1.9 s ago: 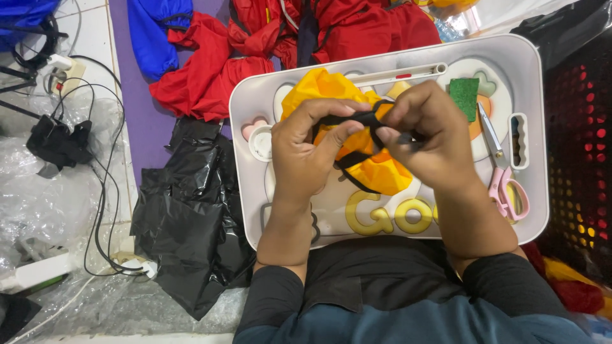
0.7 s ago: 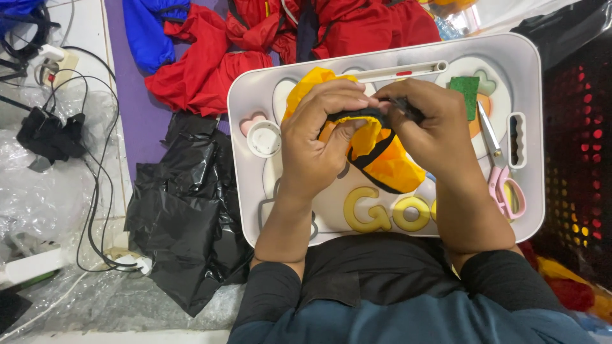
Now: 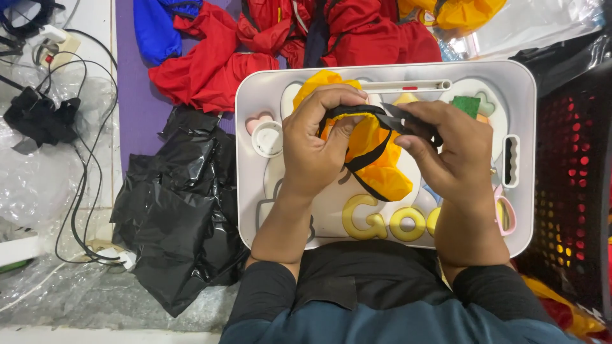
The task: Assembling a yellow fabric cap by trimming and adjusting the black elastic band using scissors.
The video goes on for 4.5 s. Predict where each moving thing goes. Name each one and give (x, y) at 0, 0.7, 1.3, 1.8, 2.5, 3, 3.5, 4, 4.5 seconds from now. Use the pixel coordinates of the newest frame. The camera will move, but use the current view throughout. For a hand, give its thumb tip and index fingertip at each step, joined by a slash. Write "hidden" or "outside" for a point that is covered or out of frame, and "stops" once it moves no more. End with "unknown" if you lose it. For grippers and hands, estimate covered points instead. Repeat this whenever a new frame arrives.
black thread snips: (411, 124) (409, 126) (426, 115) (407, 110) (420, 115) (402, 135) (421, 117) (397, 139) (388, 136)
left hand: (357, 120)/(359, 105) (360, 111)/(366, 107) (363, 112)/(367, 106) (363, 115)/(369, 110) (367, 126)/(351, 115) (357, 121)/(339, 114) (366, 132)/(337, 121) (361, 126)/(337, 125) (359, 112)/(355, 134)
right hand: (392, 140)/(406, 110) (396, 127)/(400, 107) (415, 120)/(425, 99) (394, 117)/(401, 96) (413, 125)/(419, 96) (391, 140)/(394, 109) (415, 136)/(422, 102) (390, 156)/(401, 123) (389, 141)/(391, 115)

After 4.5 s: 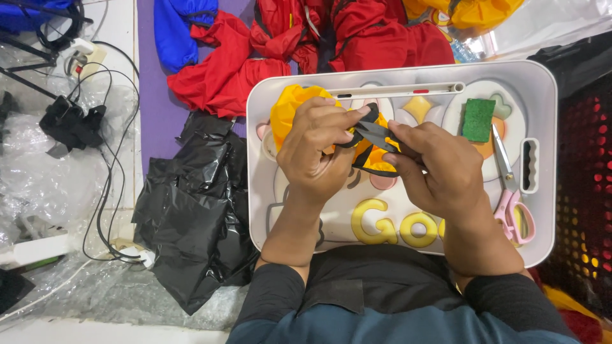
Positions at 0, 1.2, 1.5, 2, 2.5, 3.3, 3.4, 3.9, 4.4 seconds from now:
yellow fabric cap with black elastic band: (361, 148) (371, 150) (375, 153) (376, 162) (374, 164) (366, 150) (363, 149) (362, 156) (366, 152)
black thread snips: (388, 140) (423, 130) (411, 139) (397, 146) (408, 143) (406, 144) (403, 142) stops
left hand: (358, 119)/(354, 140) (366, 139)/(334, 132) (365, 142)/(337, 130) (366, 150)/(343, 131) (370, 149)/(344, 130) (365, 137)/(348, 135) (368, 136)/(349, 133) (364, 136)/(354, 137) (367, 134)/(351, 139)
right hand: (389, 146)/(390, 121) (420, 145)/(424, 118) (406, 152)/(411, 123) (395, 157)/(404, 133) (400, 154)/(413, 127) (393, 155)/(407, 132) (391, 156)/(407, 132) (388, 157)/(403, 134) (393, 151)/(405, 133)

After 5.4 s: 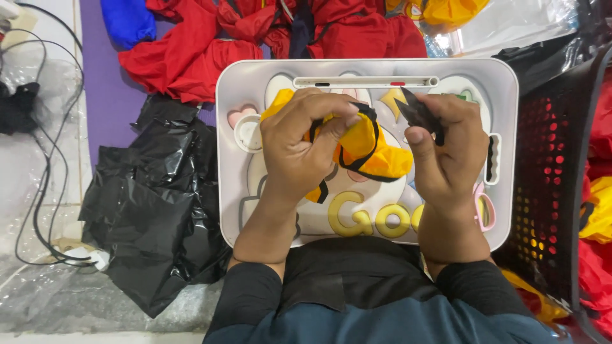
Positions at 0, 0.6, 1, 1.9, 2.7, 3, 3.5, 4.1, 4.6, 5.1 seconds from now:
black thread snips: (419, 114) (411, 115) (406, 123) (387, 138) (407, 126) (390, 133) (391, 142) (382, 136) (383, 135) (398, 130)
left hand: (354, 121)/(350, 111) (359, 131)/(333, 115) (356, 126)/(331, 116) (348, 122)/(344, 130) (351, 132)/(331, 126) (357, 132)/(334, 126) (349, 126)/(337, 126) (346, 119)/(340, 127) (350, 116)/(342, 129) (353, 131)/(333, 121)
right hand: (409, 127)/(424, 100) (399, 127)/(415, 101) (396, 136)/(410, 109) (379, 149)/(394, 132) (398, 138)/(409, 112) (383, 144)/(393, 120) (379, 150)/(396, 127) (379, 144)/(389, 126) (374, 144)/(388, 124) (389, 142)/(403, 115)

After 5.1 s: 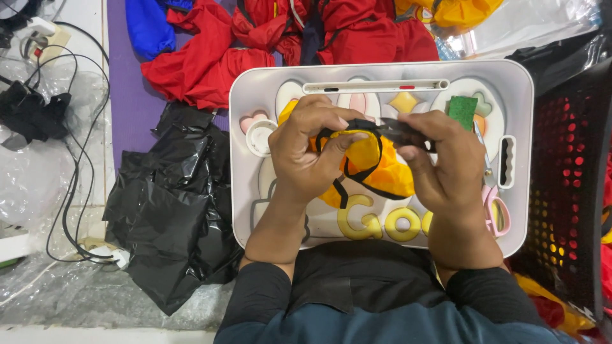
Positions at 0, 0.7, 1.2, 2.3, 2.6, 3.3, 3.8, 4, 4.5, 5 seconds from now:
yellow fabric cap with black elastic band: (360, 156) (358, 157) (364, 154) (360, 146) (359, 148) (358, 141) (356, 148) (356, 153) (357, 156) (356, 158)
black thread snips: (404, 134) (416, 133) (413, 129) (393, 139) (387, 140) (421, 135) (410, 131) (401, 134) (388, 139) (401, 137)
left hand: (358, 135)/(338, 126) (356, 134)/(357, 133) (371, 141)/(346, 123) (355, 119)/(351, 139) (352, 120)/(353, 140) (351, 119)/(346, 136) (350, 126)/(337, 122) (350, 126)/(335, 122) (354, 131)/(337, 121) (355, 131)/(337, 119)
right hand: (395, 146)/(408, 120) (407, 146)/(421, 119) (405, 144)/(419, 117) (390, 148)/(397, 119) (381, 148)/(389, 122) (418, 148)/(429, 118) (407, 141)/(411, 112) (394, 142)/(398, 111) (384, 148)/(387, 120) (396, 147)/(400, 119)

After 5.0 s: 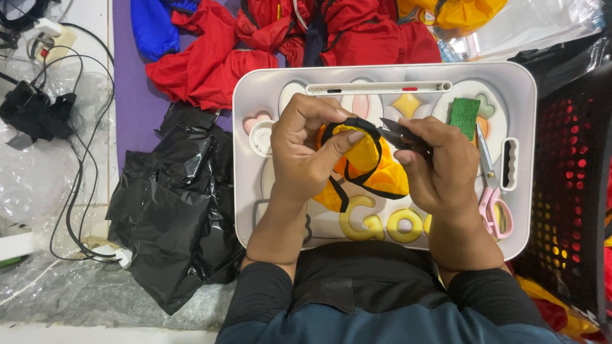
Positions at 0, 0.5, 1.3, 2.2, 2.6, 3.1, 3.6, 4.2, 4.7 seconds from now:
black thread snips: (404, 138) (390, 141) (405, 138) (396, 134) (400, 139) (394, 137) (407, 136) (392, 138) (394, 139)
left hand: (359, 131)/(342, 119) (359, 134)/(342, 120) (360, 134)/(342, 118) (357, 129)/(338, 118) (360, 119)/(348, 121) (363, 116)/(360, 130) (356, 113)/(356, 129) (355, 115)/(356, 128) (362, 119)/(365, 136)
right hand: (400, 147)/(404, 119) (381, 151)/(389, 123) (403, 150)/(404, 120) (389, 142)/(394, 123) (394, 149)/(405, 122) (389, 141)/(394, 120) (401, 144)/(410, 120) (386, 142)/(395, 123) (385, 148)/(398, 124)

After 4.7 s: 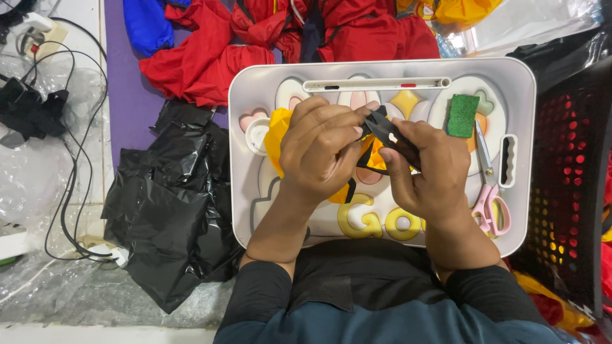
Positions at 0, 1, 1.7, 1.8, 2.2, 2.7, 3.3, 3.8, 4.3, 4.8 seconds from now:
yellow fabric cap with black elastic band: (365, 149) (366, 148) (363, 146) (362, 146) (364, 146) (372, 148) (375, 148) (376, 137) (371, 118) (364, 122)
black thread snips: (392, 137) (400, 138) (392, 141) (418, 135) (443, 107) (433, 126) (442, 128) (421, 143) (450, 142) (445, 148)
left hand: (360, 116)/(363, 134) (366, 118)/(361, 135) (360, 117)/(354, 132) (362, 122)/(349, 126) (367, 127)/(356, 102) (368, 141)/(366, 122) (380, 129)/(377, 120) (371, 121)/(375, 123) (365, 118)/(365, 143) (404, 137)/(406, 114)
right hand: (384, 146)/(396, 121) (392, 149)/(407, 123) (382, 147)/(393, 125) (414, 145)/(421, 116) (437, 128)/(451, 104) (406, 137)/(415, 108) (411, 134)/(427, 122) (403, 131)/(426, 121) (432, 107)/(445, 125) (426, 114)/(443, 134)

